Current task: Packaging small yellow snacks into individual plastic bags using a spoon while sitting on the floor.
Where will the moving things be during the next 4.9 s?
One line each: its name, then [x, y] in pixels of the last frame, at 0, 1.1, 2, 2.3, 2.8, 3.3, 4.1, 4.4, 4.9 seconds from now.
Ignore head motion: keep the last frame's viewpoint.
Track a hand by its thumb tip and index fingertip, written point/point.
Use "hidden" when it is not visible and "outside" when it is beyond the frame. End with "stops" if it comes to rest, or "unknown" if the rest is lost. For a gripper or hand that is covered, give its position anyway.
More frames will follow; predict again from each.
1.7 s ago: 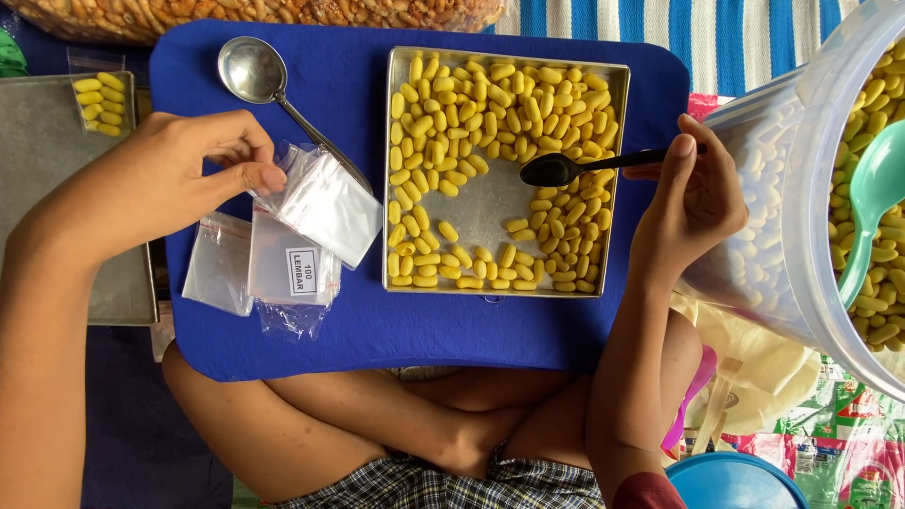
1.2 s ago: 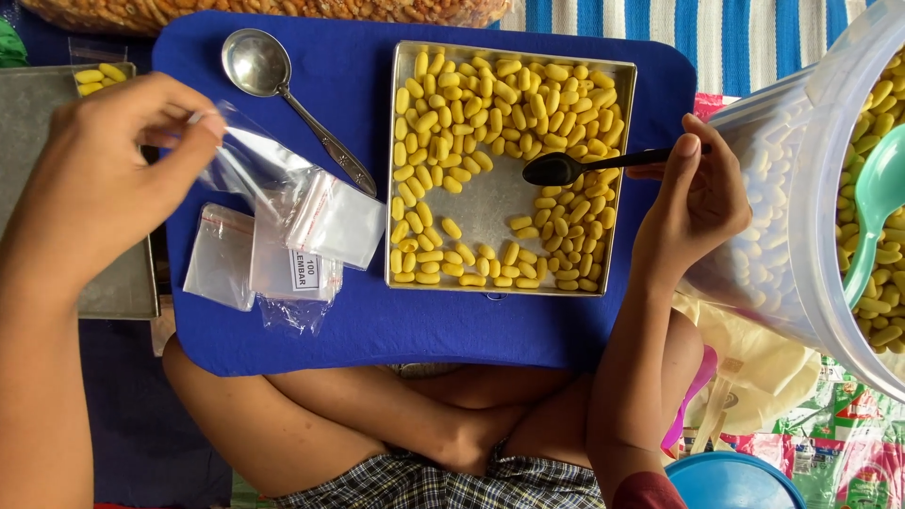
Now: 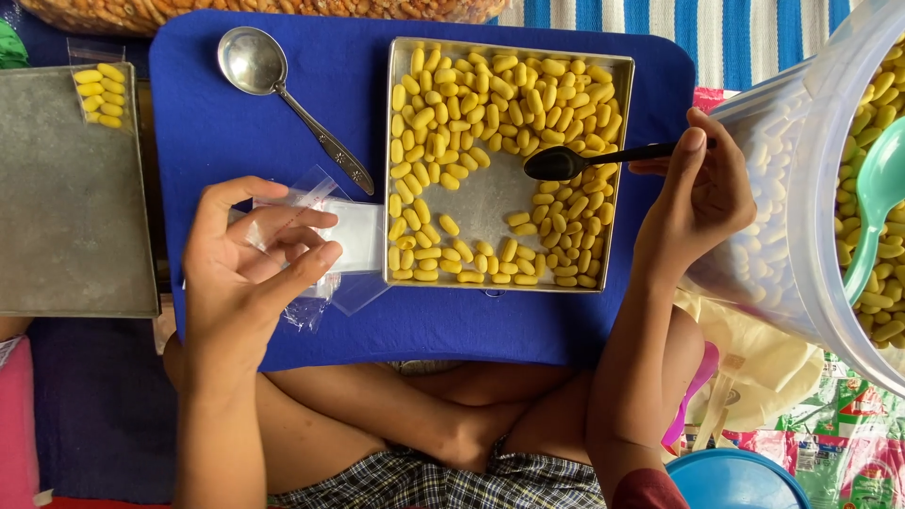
small clear plastic bag: [325, 262] [377, 278] [380, 290] [387, 298] [399, 282] [370, 292] [392, 274] [392, 278] [399, 293]
left hand: [329, 263]/[278, 195] [399, 276]/[397, 258] [387, 290]/[414, 305] [386, 300]/[417, 241] [388, 301]/[405, 226] [400, 296]/[364, 291] [421, 290]/[387, 272] [423, 291]/[385, 267] [434, 289]/[393, 277]
right hand: [696, 133]/[695, 111] [691, 132]/[690, 113] [685, 136]/[683, 115] [686, 136]/[684, 115] [684, 135]/[680, 114] [681, 136]/[679, 114] [681, 137]/[680, 114] [678, 135]/[674, 115] [672, 132]/[670, 114]

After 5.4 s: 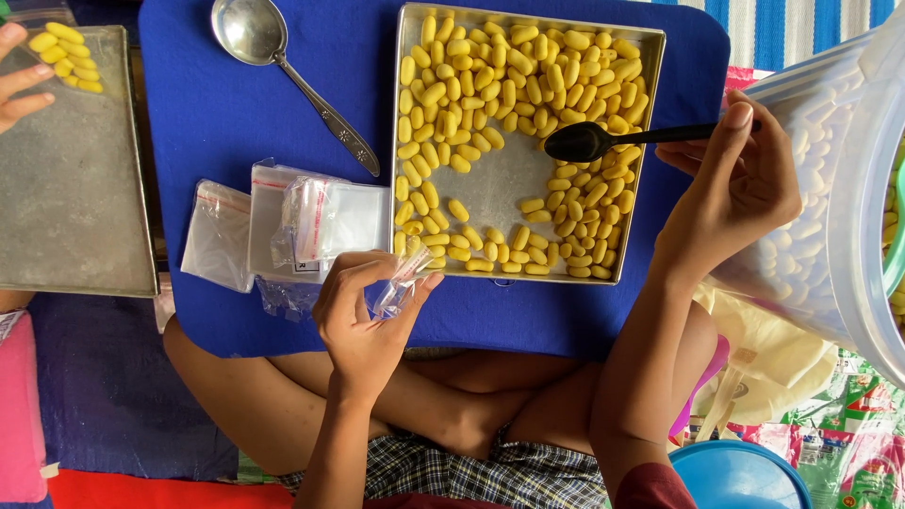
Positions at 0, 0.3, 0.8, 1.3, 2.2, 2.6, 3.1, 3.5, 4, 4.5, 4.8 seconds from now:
black plastic spoon: [618, 139] [574, 131] [499, 164] [534, 160] [559, 198] [553, 226] [597, 172] [526, 186] [497, 183] [547, 172] [606, 176]
small clear plastic bag: [400, 286] [396, 284] [397, 283] [428, 248] [476, 229] [480, 233] [450, 220] [424, 217] [419, 217] [429, 218] [458, 232]
left hand: [433, 280]/[394, 269] [430, 283]/[393, 267] [441, 281]/[396, 267] [472, 263]/[428, 232] [509, 262]/[496, 208] [514, 259]/[506, 215] [471, 247]/[458, 204] [441, 244]/[422, 203] [444, 237]/[416, 195] [454, 238]/[432, 197] [481, 255]/[472, 218]
right hand: [740, 107]/[728, 95] [659, 107]/[664, 94] [561, 115]/[557, 120] [621, 109]/[614, 118] [648, 139]/[642, 121] [629, 233]/[639, 198] [683, 124]/[685, 109] [574, 135]/[579, 132] [550, 130]/[542, 142] [631, 114]/[623, 123] [722, 125]/[710, 123]

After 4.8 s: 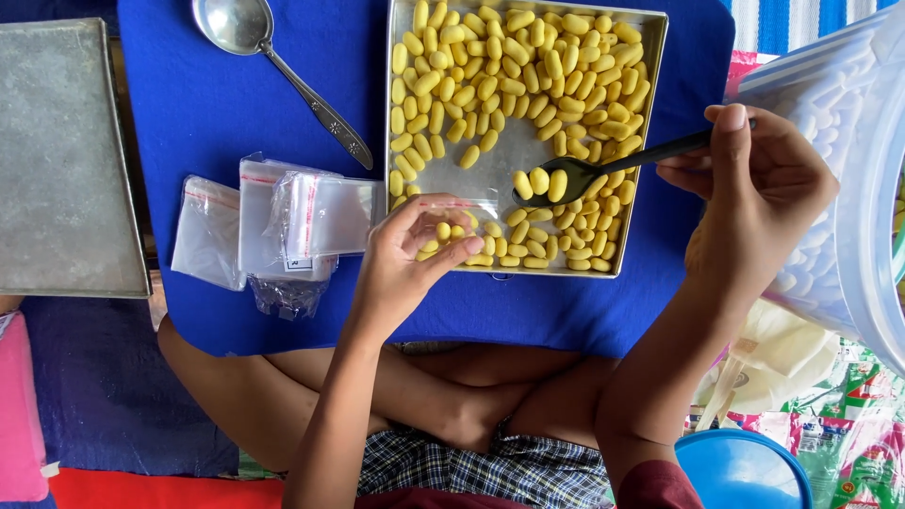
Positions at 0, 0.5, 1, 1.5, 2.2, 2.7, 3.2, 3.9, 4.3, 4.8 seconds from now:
black plastic spoon: [609, 165] [569, 191] [580, 197] [582, 205] [583, 206] [576, 209] [621, 175] [512, 183] [486, 184] [543, 165]
small clear plastic bag: [454, 226] [473, 234] [474, 231] [475, 230] [478, 231] [470, 230] [463, 211] [412, 198] [410, 197] [430, 204]
left hand: [479, 250]/[469, 212] [504, 260]/[497, 215] [510, 261]/[502, 211] [514, 260]/[504, 211] [515, 263]/[503, 204] [504, 257]/[499, 205] [486, 246]/[470, 184] [433, 228]/[404, 172] [433, 224]/[401, 169] [448, 234]/[425, 178]
right hand: [734, 110]/[721, 107] [667, 136]/[659, 131] [663, 146]/[674, 126] [667, 170]/[691, 138] [694, 190]/[703, 158] [679, 194]/[687, 166] [753, 138]/[751, 111] [552, 129]/[561, 125] [524, 130]/[521, 141] [608, 110]/[604, 109]

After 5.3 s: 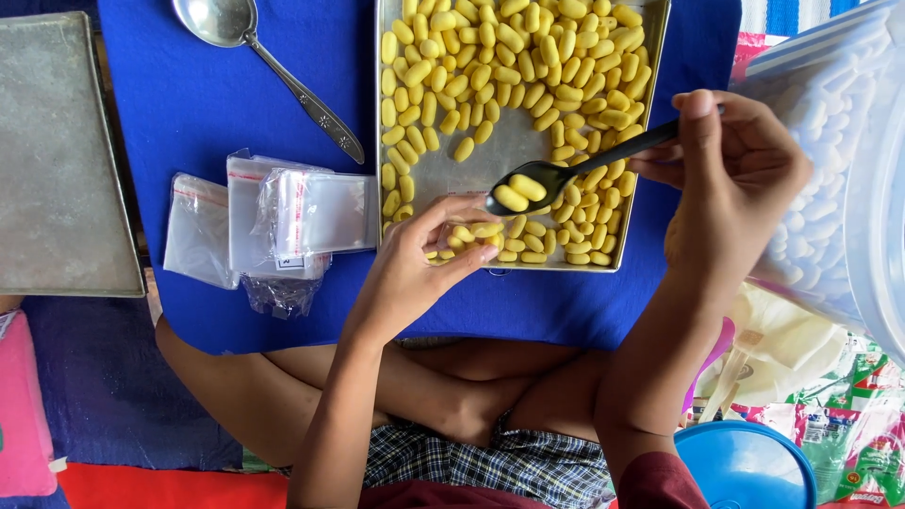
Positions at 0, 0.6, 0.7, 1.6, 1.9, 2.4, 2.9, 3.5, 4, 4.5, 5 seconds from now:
black plastic spoon: [590, 163] [546, 199] [545, 202] [546, 211] [549, 214] [592, 201] [632, 165] [595, 161] [572, 163] [553, 173] [501, 186]
small clear plastic bag: [470, 233] [482, 227] [479, 227] [471, 232] [471, 237] [460, 233] [439, 234] [422, 223] [437, 228] [423, 222] [419, 217]
left hand: [494, 254]/[492, 203] [509, 257]/[502, 196] [508, 261]/[499, 178] [498, 258]/[488, 210] [497, 259]/[501, 213] [486, 260]/[495, 205] [474, 240]/[470, 215] [454, 230]/[442, 203] [472, 266]/[445, 192] [453, 251]/[433, 197] [453, 246]/[425, 188]
right hand: [694, 97]/[687, 97] [613, 161]/[626, 129] [625, 168]/[636, 140] [630, 186]/[636, 156] [643, 187]/[647, 158] [779, 178]/[776, 140] [818, 130]/[801, 107] [690, 91]/[687, 75] [637, 99]/[641, 85] [600, 105]/[610, 91] [543, 119]/[543, 128]

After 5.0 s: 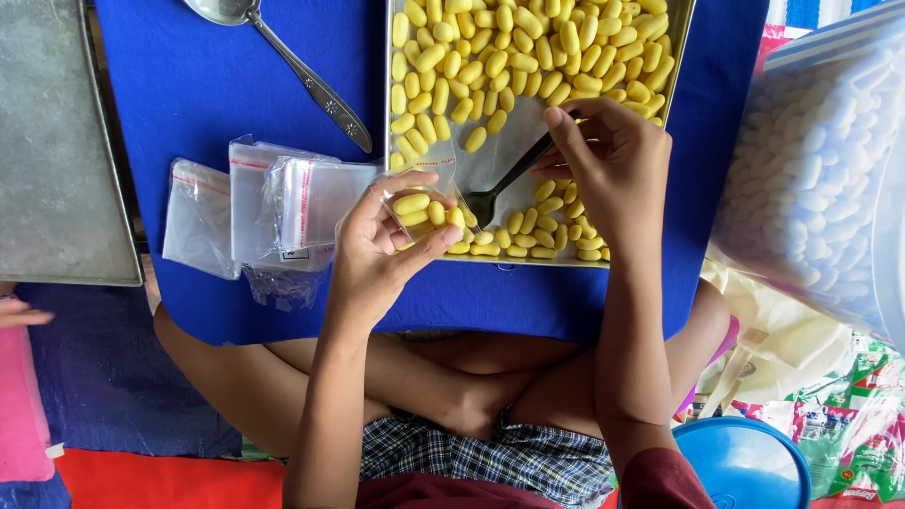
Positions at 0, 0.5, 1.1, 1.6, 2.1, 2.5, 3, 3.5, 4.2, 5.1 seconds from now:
black plastic spoon: [512, 175] [598, 150] [580, 175] [574, 190] [599, 185] [584, 202] [654, 168] [677, 148] [668, 145] [656, 137]
small clear plastic bag: [426, 206] [451, 214] [490, 225] [491, 224] [480, 219] [487, 228] [294, 178] [22, 59] [71, 47] [60, 57]
left hand: [461, 238]/[433, 177] [476, 247]/[466, 184] [509, 261]/[501, 195] [515, 260]/[506, 185] [500, 232]/[499, 198] [508, 244]/[503, 203] [309, 202]/[278, 151] [21, 47]/[36, 29] [78, 33]/[51, 20] [279, 228]/[275, 211]
right hand: [559, 105]/[557, 115] [700, 74]/[699, 76] [687, 125]/[692, 98] [690, 187]/[700, 152] [768, 209]/[777, 162] [748, 232]/[755, 190] [859, 181]/[861, 146] [862, 157]/[867, 121] [848, 136]/[844, 103] [809, 102]/[803, 75]

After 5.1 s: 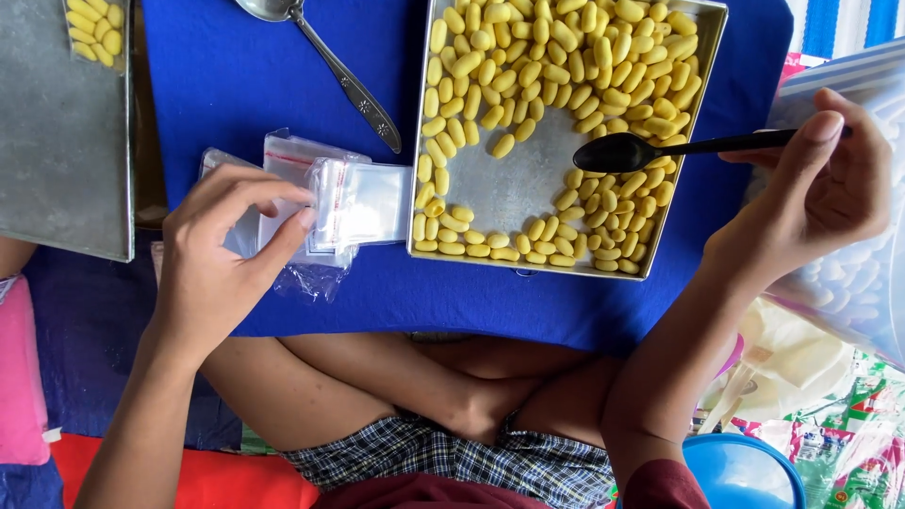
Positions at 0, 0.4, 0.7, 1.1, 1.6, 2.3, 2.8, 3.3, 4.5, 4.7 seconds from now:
stack of clear plastic bags: [362, 204] [362, 204] [361, 206] [360, 208] [362, 208] [358, 214] [360, 219] [360, 219] [360, 221] [358, 226]
left hand: [305, 217]/[303, 200] [310, 231]/[299, 216] [304, 232]/[296, 208] [302, 227]/[288, 209] [298, 227]/[303, 209] [301, 257]/[304, 224] [292, 257]/[293, 228] [283, 249]/[288, 232] [309, 238]/[304, 224] [300, 239]/[298, 227]
right hand: [832, 123]/[826, 97] [828, 126]/[822, 98] [827, 124]/[818, 98] [821, 122]/[812, 97] [821, 124]/[812, 98] [823, 125]/[808, 101] [819, 127]/[808, 100] [817, 123]/[808, 98] stops

